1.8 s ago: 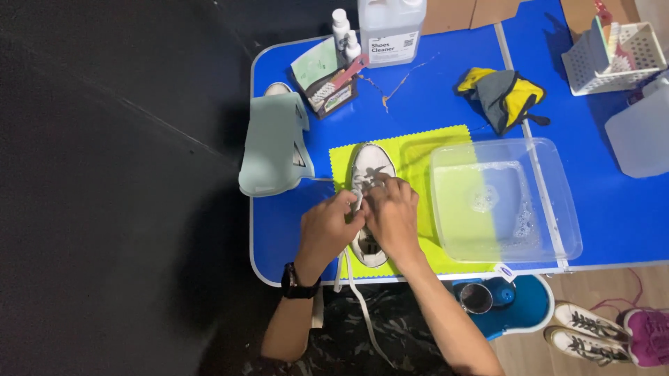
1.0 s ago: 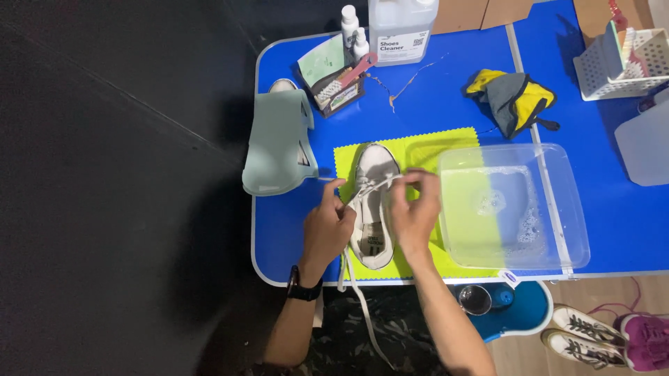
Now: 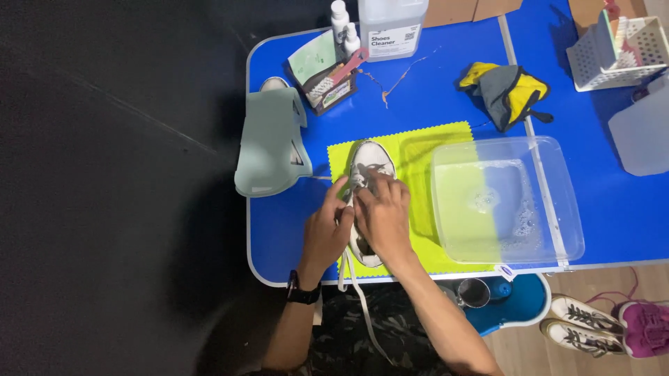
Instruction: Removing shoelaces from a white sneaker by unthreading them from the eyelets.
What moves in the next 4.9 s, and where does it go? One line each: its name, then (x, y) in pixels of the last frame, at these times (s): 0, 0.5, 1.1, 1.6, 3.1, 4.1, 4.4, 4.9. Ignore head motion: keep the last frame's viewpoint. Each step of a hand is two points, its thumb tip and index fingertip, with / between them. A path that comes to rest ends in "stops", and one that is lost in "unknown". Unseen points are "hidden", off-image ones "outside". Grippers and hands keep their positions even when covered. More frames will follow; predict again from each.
white shoelace: (358, 186) (366, 184) (369, 184) (361, 187) (368, 188) (373, 184) (359, 180) (374, 177)
left hand: (349, 209)/(347, 177) (344, 207)/(343, 178) (343, 209)/(344, 179) (346, 211)/(346, 182) (359, 204)/(367, 185) (372, 190)/(371, 193) (346, 179)/(342, 173) (374, 192)/(374, 191)
right hand: (353, 201)/(356, 197) (389, 193)/(384, 173) (391, 178)/(389, 179) (356, 209)/(356, 199) (372, 220)/(388, 208) (391, 212)/(390, 217) stops

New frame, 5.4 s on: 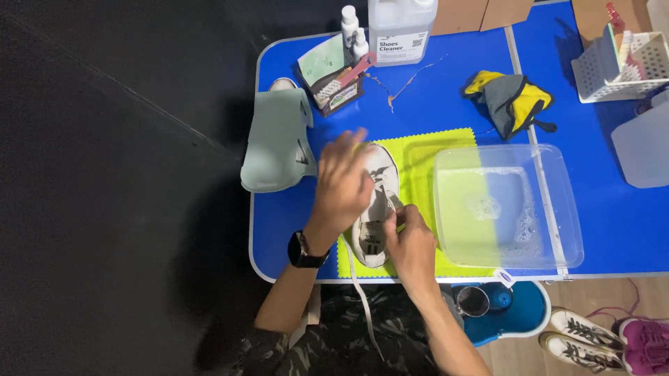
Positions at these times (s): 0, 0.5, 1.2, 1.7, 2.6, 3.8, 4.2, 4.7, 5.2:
white shoelace: (377, 182) (378, 180) (378, 180) (376, 181) (365, 183) (358, 182) (365, 181) (357, 181) (370, 182)
left hand: (363, 171)/(375, 151) (377, 194)/(375, 192) (377, 197)/(381, 189) (370, 186)/(367, 193) (374, 207)/(351, 189) (348, 202)/(354, 186) (348, 205)/(352, 185) (348, 200)/(356, 185) (350, 207)/(356, 190)
right hand: (394, 214)/(395, 218) (394, 215)/(394, 220) (394, 215)/(395, 218) (395, 215)/(395, 220) (387, 214)/(394, 200) (359, 199)/(362, 188) (399, 170)/(397, 166) (361, 194)/(363, 191) (416, 171)/(415, 172)

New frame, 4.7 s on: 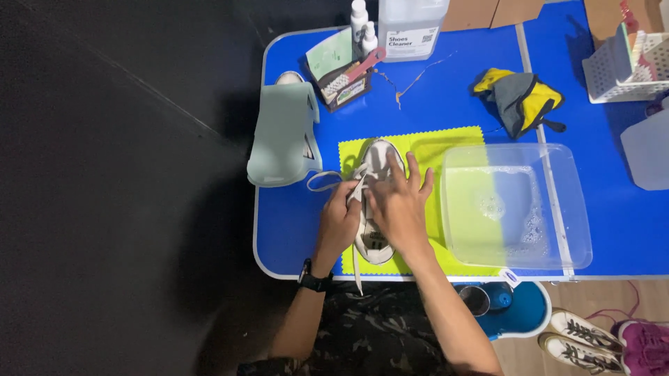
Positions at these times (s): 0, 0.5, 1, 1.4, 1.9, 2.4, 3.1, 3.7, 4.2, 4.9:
white shoelace: (364, 179) (378, 179) (365, 180) (400, 182) (383, 186) (391, 183) (396, 183) (396, 183) (380, 175) (380, 165)
left hand: (355, 198)/(363, 183) (357, 205)/(363, 188) (355, 204)/(362, 187) (353, 208)/(357, 186) (365, 203)/(363, 187) (378, 189)/(381, 182) (386, 189)/(386, 186) (387, 186)/(390, 183) (367, 175)/(373, 155) (358, 134)/(352, 141)
right hand: (367, 192)/(370, 188) (425, 169)/(424, 170) (362, 205)/(365, 197) (450, 169)/(449, 161) (384, 272)/(361, 264) (385, 207)/(396, 212) (386, 213)/(397, 210) (385, 208)/(396, 192) (399, 209)/(401, 201) (400, 208)/(403, 200)

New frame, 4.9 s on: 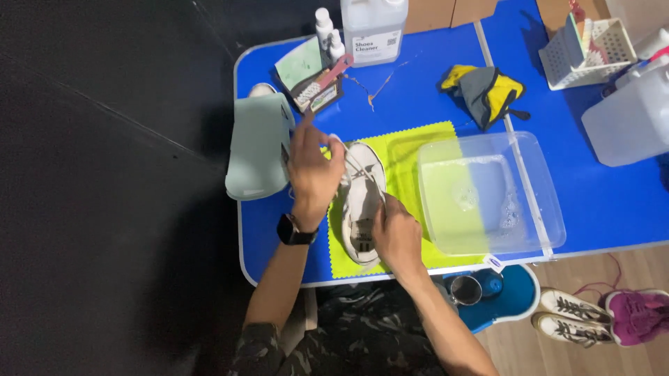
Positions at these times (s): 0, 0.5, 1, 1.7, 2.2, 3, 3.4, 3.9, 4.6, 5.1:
white shoelace: (355, 167) (367, 181) (356, 164) (369, 182) (328, 181) (333, 184) (338, 182) (352, 176) (338, 182) (340, 182)
left hand: (330, 138)/(326, 145) (371, 185)/(368, 181) (346, 129)/(343, 132) (371, 185)/(370, 181) (301, 125)/(299, 138) (365, 214)/(349, 189) (340, 203)/(333, 182) (335, 192)/(339, 182) (335, 190)/(343, 175) (332, 189)/(345, 177)
right hand: (380, 207)/(383, 199) (381, 206)/(382, 198) (380, 208)/(382, 198) (381, 210)/(383, 198) (381, 211)/(382, 200) (366, 197)/(364, 185) (354, 203)/(348, 181) (380, 169)/(383, 167) (345, 190)/(344, 185) (342, 187)/(344, 186)

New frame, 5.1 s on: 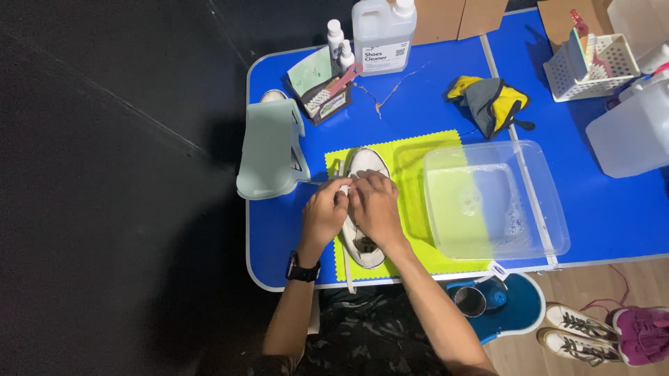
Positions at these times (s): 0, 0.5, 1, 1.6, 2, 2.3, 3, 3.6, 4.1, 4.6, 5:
white shoelace: (348, 185) (359, 183) (353, 184) (366, 180) (347, 184) (354, 183) (362, 189) (357, 182) (356, 188) (364, 187) (365, 191)
right hand: (350, 191)/(352, 190) (369, 191)/(381, 172) (353, 197)/(351, 184) (396, 174)/(390, 173) (358, 187)/(360, 170) (350, 191)/(358, 189) (390, 178)/(384, 177) (349, 192)/(350, 187) (364, 191)/(362, 193) (386, 192)/(377, 193) (398, 195)/(386, 201)

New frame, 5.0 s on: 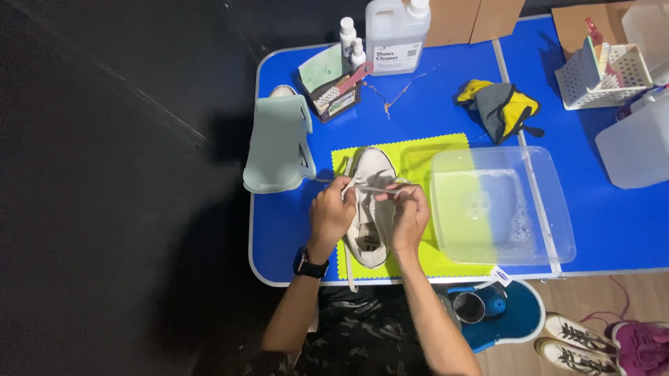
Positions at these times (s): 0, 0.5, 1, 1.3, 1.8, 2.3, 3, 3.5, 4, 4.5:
white shoelace: (369, 189) (353, 184) (395, 182) (395, 182) (395, 182) (395, 182) (380, 177) (388, 180) (374, 174) (377, 176)
left hand: (350, 189)/(352, 184) (351, 191)/(353, 175) (357, 193)/(361, 195) (359, 184)/(356, 192) (357, 182)/(353, 191) (354, 173)/(350, 188) (366, 190)/(370, 183) (385, 186)/(384, 185) (360, 160)/(360, 160) (369, 177)/(369, 163)
right hand: (402, 194)/(390, 199) (358, 192)/(361, 192) (366, 226)/(370, 236) (354, 237)/(371, 254) (360, 232)/(377, 258) (385, 226)/(381, 225) (388, 191)/(396, 182) (385, 210)/(391, 196) (390, 200)/(395, 213) (390, 203)/(393, 205)

